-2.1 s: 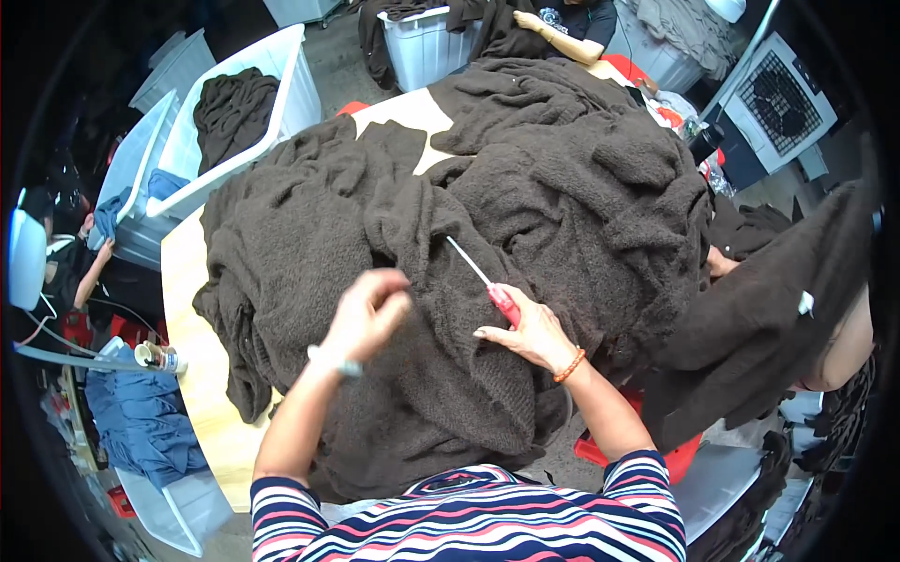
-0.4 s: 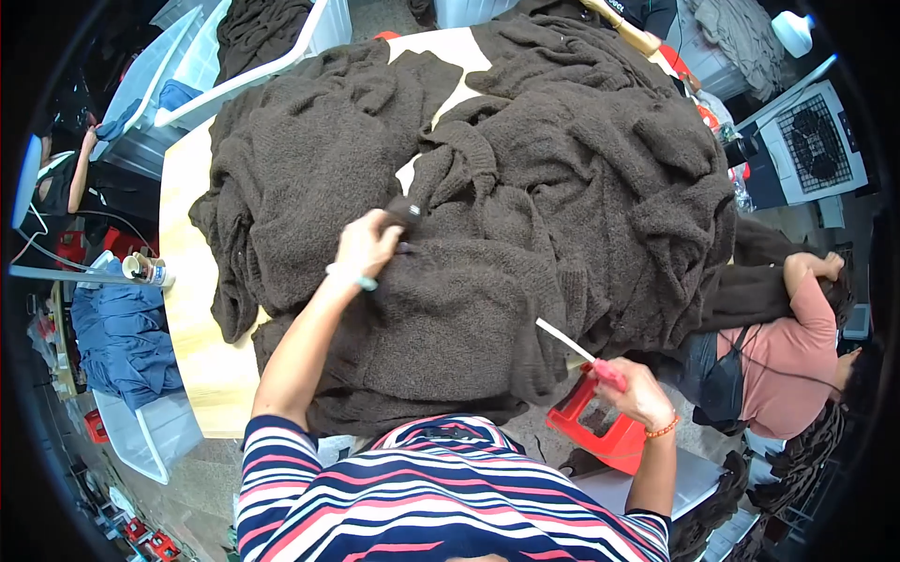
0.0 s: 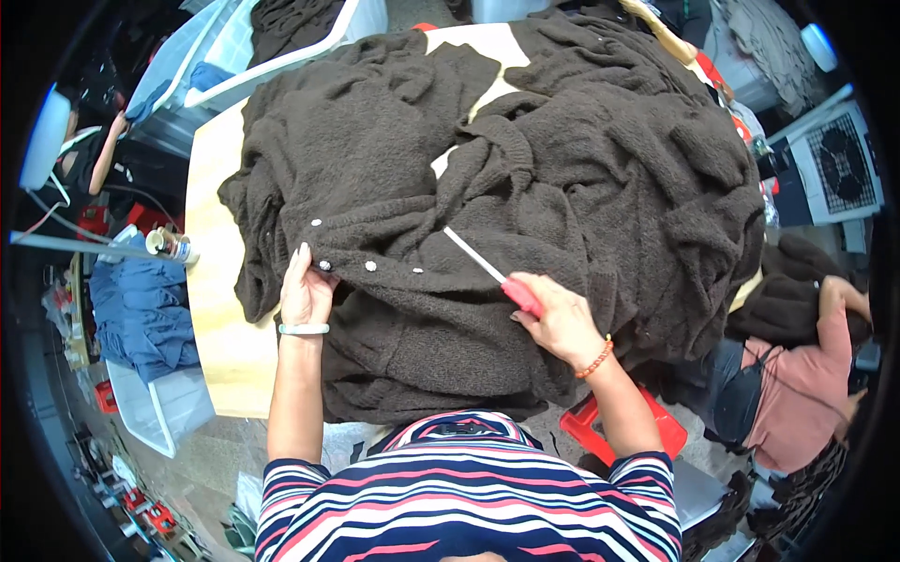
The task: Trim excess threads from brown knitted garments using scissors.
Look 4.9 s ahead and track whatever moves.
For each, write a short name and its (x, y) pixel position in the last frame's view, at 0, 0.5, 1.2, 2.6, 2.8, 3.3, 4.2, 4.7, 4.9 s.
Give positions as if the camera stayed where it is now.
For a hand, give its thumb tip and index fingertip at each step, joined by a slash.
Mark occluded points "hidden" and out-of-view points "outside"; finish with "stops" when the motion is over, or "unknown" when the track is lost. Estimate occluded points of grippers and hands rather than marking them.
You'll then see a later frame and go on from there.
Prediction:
red-handled tool with long metal tip: (506, 282) (546, 399) (431, 297) (439, 368) (452, 373) (460, 350) (480, 341) (514, 310) (515, 305)
brown knitted cardigan: (450, 281) (468, 293) (473, 275) (477, 282) (481, 286) (468, 285) (474, 286) (477, 289) (482, 279)
left hand: (301, 245)/(314, 228) (359, 267)/(364, 259) (379, 253)/(380, 244) (368, 312)/(368, 299) (361, 301)/(364, 293) (373, 286)/(376, 279) (420, 355)/(416, 353) (377, 437)/(368, 425) (406, 276)/(395, 260)
right hand: (523, 317)/(520, 283) (563, 418)/(555, 392) (448, 322)/(466, 311) (461, 392)/(476, 383) (476, 398)/(490, 381) (479, 379)/(489, 362) (499, 363)/(510, 348) (521, 336)/(527, 322) (521, 330)/(529, 320)

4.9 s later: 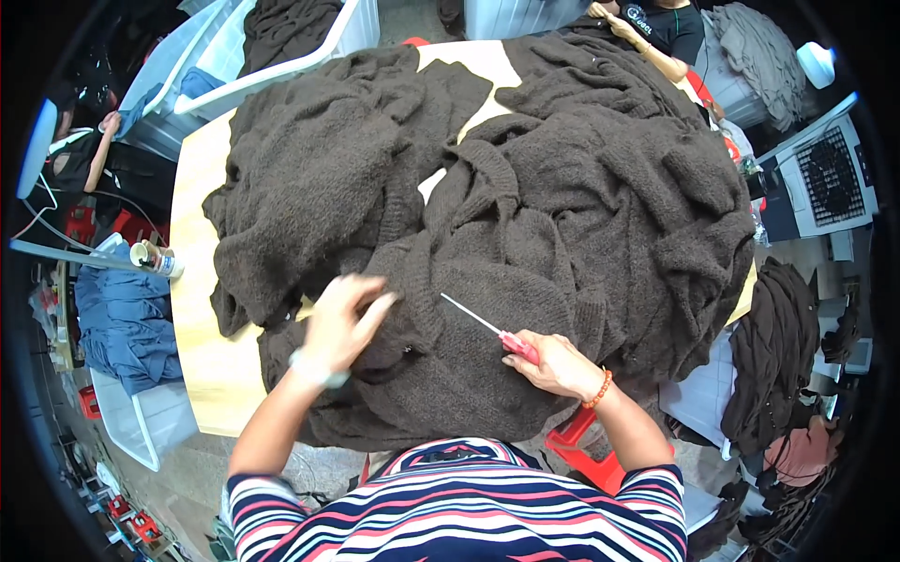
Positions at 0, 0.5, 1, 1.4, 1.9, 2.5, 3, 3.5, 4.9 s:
red-handled tool with long metal tip: (503, 336) (582, 299) (727, 285) (518, 303) (508, 321) (623, 322) (566, 284) (480, 432) (446, 463)
brown knitted cardigan: (471, 309) (466, 303) (517, 295) (438, 341) (439, 337) (450, 346) (443, 342) (431, 343) (447, 344)
left hand: (394, 306)/(382, 288) (433, 168)/(431, 153) (442, 504)/(463, 429) (319, 451)/(320, 442) (382, 320)/(345, 273) (361, 314)/(359, 300) (343, 408)/(341, 394) (372, 395)/(369, 389) (387, 388)/(378, 360)
right hand: (509, 361)/(518, 350) (577, 329)/(575, 314) (696, 303)/(695, 274) (520, 339)/(524, 311) (504, 359)/(510, 330) (591, 371)/(592, 332) (568, 325)/(569, 292) (482, 458)/(488, 430) (455, 485)/(462, 464)

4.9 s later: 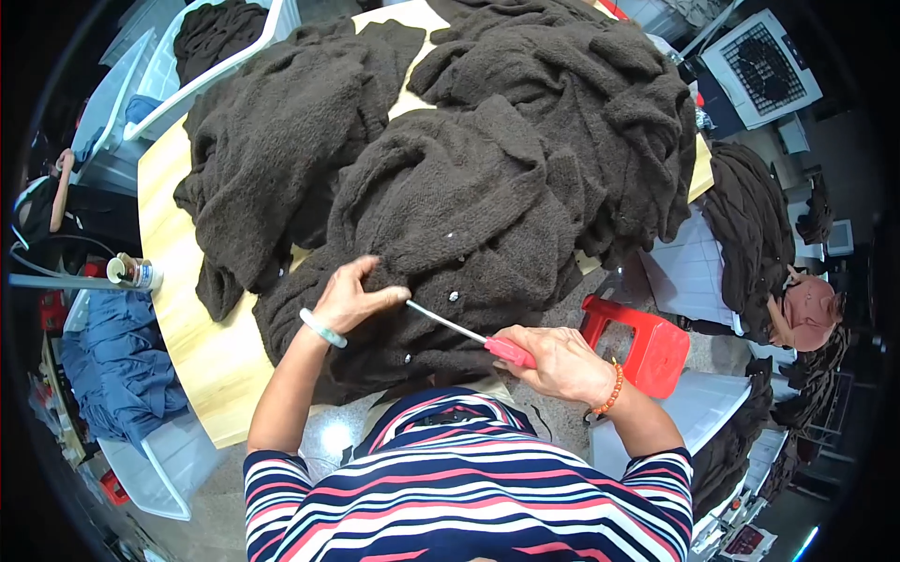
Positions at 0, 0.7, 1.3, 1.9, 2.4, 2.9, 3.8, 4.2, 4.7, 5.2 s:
red-handled tool with long metal tip: (488, 343) (525, 295) (522, 312) (483, 356) (506, 250) (361, 207) (500, 134) (410, 83) (374, 82) (401, 20)
brown knitted cardigan: (450, 232) (448, 223) (442, 227) (421, 231) (412, 240) (395, 300) (405, 285) stops
brown knitted cardigan: (274, 148) (274, 148) (274, 148) (274, 148) (274, 148) (274, 148) (274, 148) (243, 145) (293, 129) (286, 110)
left hand: (403, 290)/(386, 270) (436, 259)/(433, 251) (412, 283)/(401, 262) (374, 300)/(369, 295) (320, 251)/(314, 253) (314, 448)/(297, 444) (274, 279)/(224, 245) (133, 191)/(132, 163) (241, 148)/(208, 131) (130, 124)/(130, 112)
right hand: (506, 364)/(505, 339) (536, 327)/(541, 308) (537, 335)/(537, 314) (512, 366)/(507, 346) (520, 270)/(511, 246) (393, 216)/(386, 205) (501, 154)/(517, 149) (418, 119)/(431, 121) (381, 110)/(395, 110) (418, 51)/(417, 59)

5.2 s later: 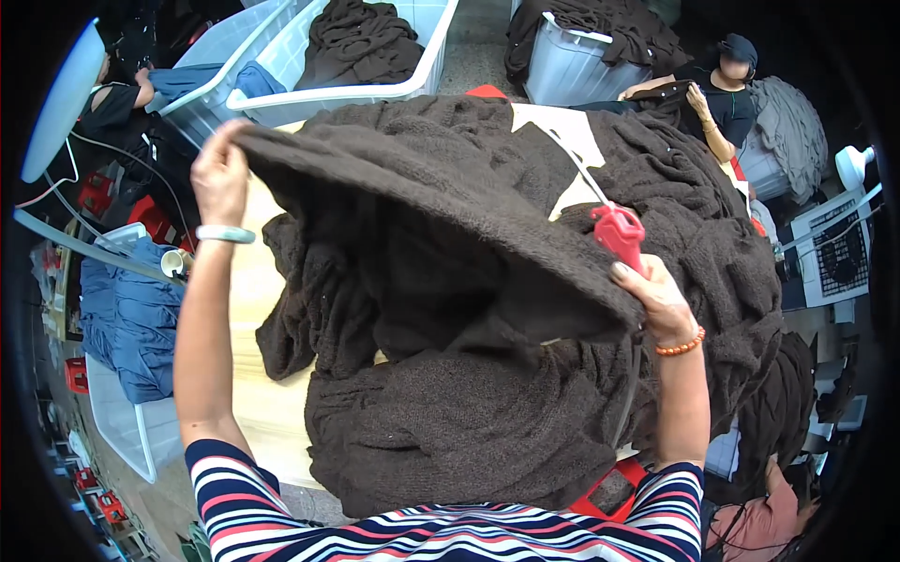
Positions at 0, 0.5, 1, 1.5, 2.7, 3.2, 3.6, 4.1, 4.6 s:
red-handled tool with long metal tip: (609, 214) (746, 223) (867, 220) (532, 201) (566, 263) (550, 285) (516, 264) (515, 262) (538, 282)
brown knitted cardigan: (443, 246) (501, 215) (620, 193) (461, 230) (451, 238) (456, 231) (459, 228) (473, 231) (470, 238)
left hand: (238, 139)/(241, 122) (295, 61)/(312, 51) (322, 21)/(345, 8) (422, 301)/(415, 275) (386, 229)/(353, 207) (371, 183)/(362, 180) (417, 207)/(403, 178) (435, 210)/(450, 180) (470, 256)/(475, 239)
right hand: (614, 276)/(601, 266) (725, 269)/(730, 248) (849, 248)/(848, 225) (530, 270)/(553, 257) (575, 296)/(591, 298) (568, 317)/(568, 297) (537, 300)/(545, 287) (536, 300)/(544, 286) (555, 315)/(570, 307)

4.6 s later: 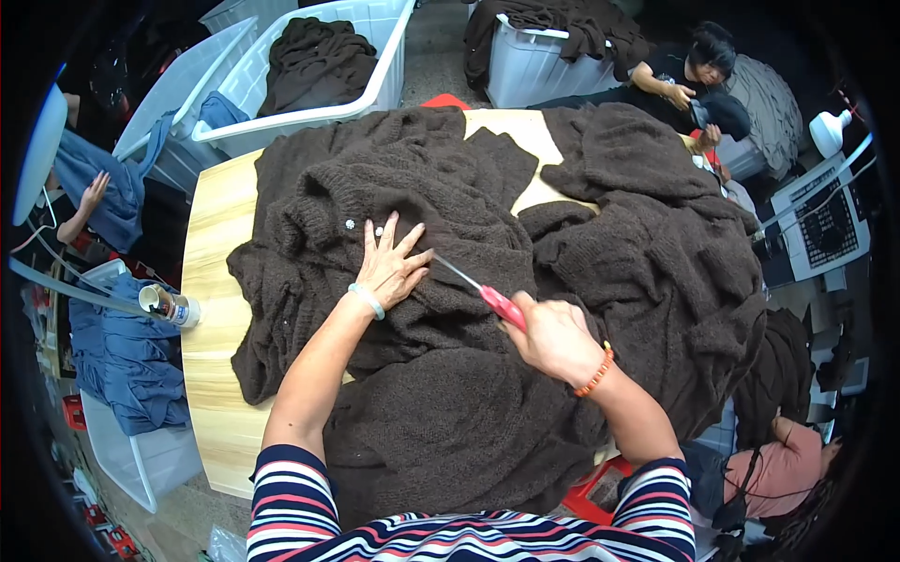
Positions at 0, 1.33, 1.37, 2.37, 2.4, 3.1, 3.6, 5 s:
red-handled tool with long metal tip: (485, 292) (482, 290) (476, 293) (534, 256) (520, 266) (385, 236) (624, 332) (595, 465)
brown knitted cardigan: (422, 253) (403, 251) (399, 252) (429, 332) (429, 331) (437, 336) (475, 407) (483, 403)
left hand: (423, 271)/(427, 254) (376, 242)/(373, 229) (378, 242)/(375, 229) (433, 512)/(440, 501) (434, 503)/(442, 493) (412, 512)/(424, 508) (394, 555)/(392, 542) (525, 440)/(529, 435)
right hand: (506, 325)/(521, 315) (497, 320)/(513, 305) (492, 325)/(506, 309) (541, 300)/(544, 275) (523, 308)/(527, 278) (420, 260)/(426, 249) (622, 374)/(627, 347) (601, 492)/(614, 481)

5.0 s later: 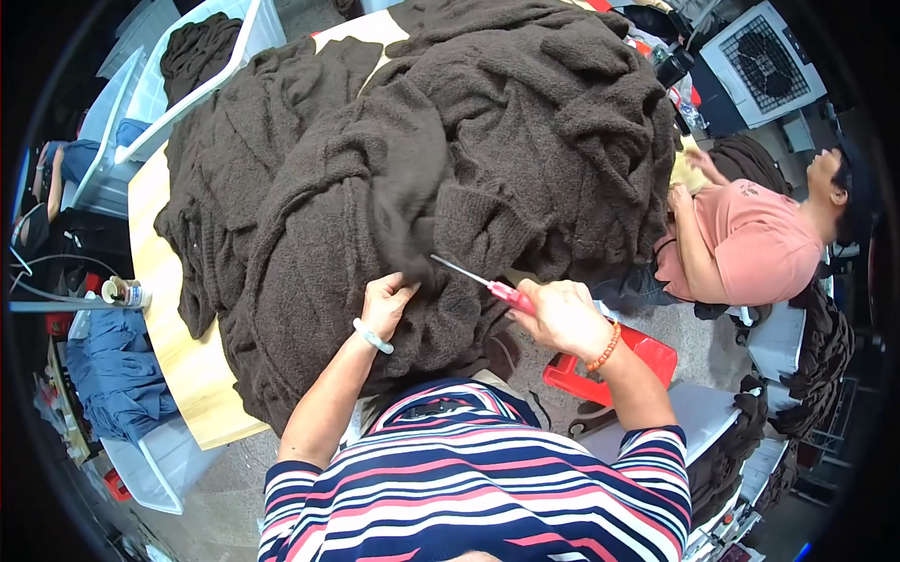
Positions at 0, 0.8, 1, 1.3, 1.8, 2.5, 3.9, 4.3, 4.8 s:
red-handled tool with long metal tip: (492, 287) (494, 325) (498, 322) (474, 368) (469, 344) (473, 295) (481, 283) (460, 295) (486, 325)
brown knitted cardigan: (359, 253) (360, 255) (353, 256) (360, 259) (358, 257) (374, 235) (332, 270) (296, 275) (393, 296)
left hand: (418, 283)/(423, 279) (411, 312)/(398, 301) (407, 339)/(395, 327) (378, 304)/(387, 294) (378, 311)/(389, 302) (398, 246)/(383, 254) (275, 346)/(262, 341) (315, 387)/(297, 380) outside/(389, 553)
right hand: (514, 321)/(528, 306) (516, 353)/(521, 333) (522, 345)/(526, 326) (506, 382)/(515, 365) (499, 368)/(507, 348) (506, 324)/(517, 307) (501, 303)/(500, 289) (492, 310)/(486, 292) (445, 350)/(429, 330)

